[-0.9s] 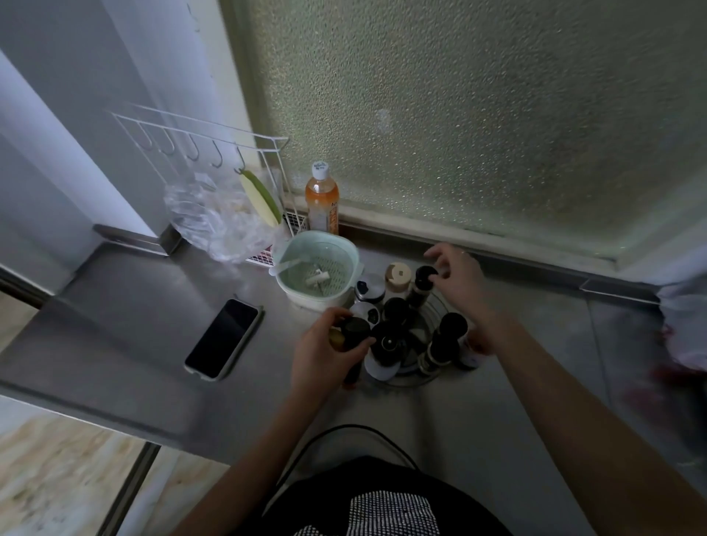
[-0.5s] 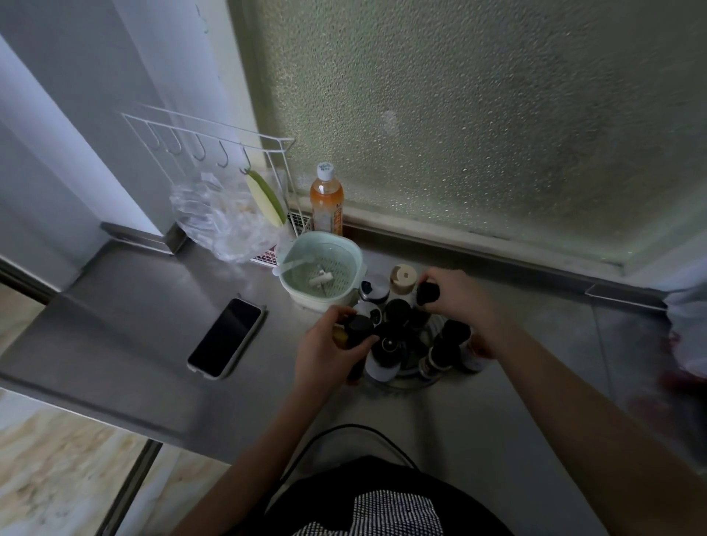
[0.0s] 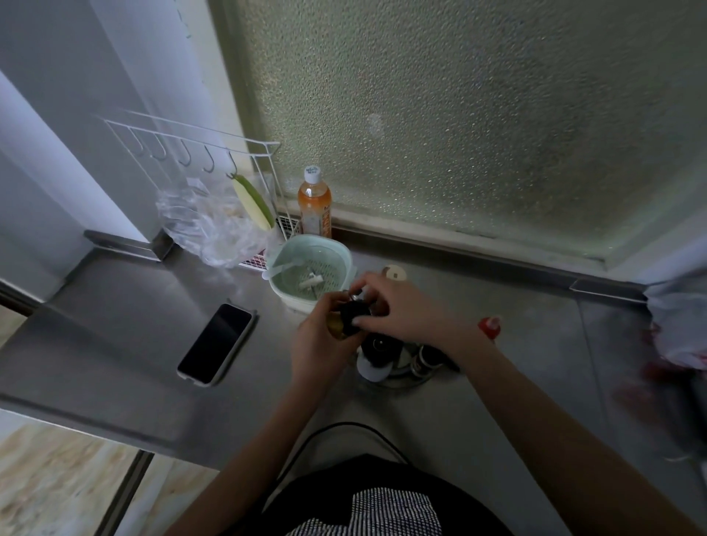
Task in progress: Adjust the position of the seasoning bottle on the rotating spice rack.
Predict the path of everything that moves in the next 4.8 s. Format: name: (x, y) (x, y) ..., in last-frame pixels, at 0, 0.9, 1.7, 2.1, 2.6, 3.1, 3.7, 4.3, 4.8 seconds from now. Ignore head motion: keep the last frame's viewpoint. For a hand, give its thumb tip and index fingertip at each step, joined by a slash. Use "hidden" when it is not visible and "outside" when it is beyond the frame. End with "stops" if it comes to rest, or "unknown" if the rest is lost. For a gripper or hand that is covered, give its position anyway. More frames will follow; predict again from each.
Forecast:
red-capped sauce bottle: (484, 334) (484, 334) (484, 334) (484, 334) (502, 322) (455, 314) (461, 316) stops
yellow-capped small bottle: (335, 323) (333, 319) (357, 332) (365, 330) (376, 330) (376, 328) (401, 334) hidden hidden
black-capped dark seasoning bottle: (355, 317) (404, 334) (429, 326) (441, 338) stops
black-capped labeled spice jar: (428, 360) (428, 360) (428, 360) (428, 360) (428, 360) (428, 360) (408, 367) (419, 358) (406, 354)
large black-topped grinder: (378, 355) (378, 355) (378, 355) (378, 355) (378, 355) (378, 355) (378, 355) (378, 355) (360, 309)
left hand: (367, 330)/(350, 301) (370, 305)/(347, 310) (382, 330)/(367, 319) (384, 330)/(370, 319) (384, 328)/(372, 317) (384, 327)/(373, 318) (407, 331)/(397, 322) (396, 346)/(404, 331) (365, 385)/(382, 336)
right hand: (355, 320)/(352, 292) (403, 345)/(399, 321) (421, 334)/(417, 311) (448, 304)/(451, 290) (483, 302)/(500, 294) (440, 298)/(443, 294) (393, 371)/(396, 335) (407, 360)/(416, 331) (391, 357)/(405, 328)

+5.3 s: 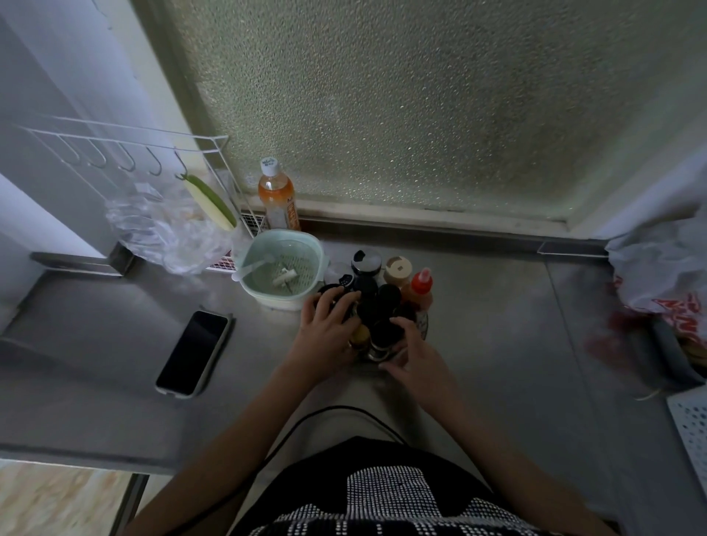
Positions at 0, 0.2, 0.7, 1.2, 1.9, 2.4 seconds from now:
round rotating spice rack: (378, 323) (378, 323) (375, 327) (372, 324) (371, 323) (378, 265)
black-capped labeled spice jar: (383, 339) (379, 339) (358, 330) stops
large black-topped grinder: (331, 302) (331, 296) (336, 279) stops
left hand: (351, 355)/(354, 320) (350, 340)/(350, 307) (334, 342)/(322, 332) (328, 323)/(324, 324) (342, 373)/(332, 361) (347, 312)/(347, 301)
right hand: (380, 364)/(391, 317) (378, 371)/(386, 318) (396, 375)/(400, 365) (394, 379)/(387, 368) (393, 370)/(394, 362) (404, 307)/(402, 304)

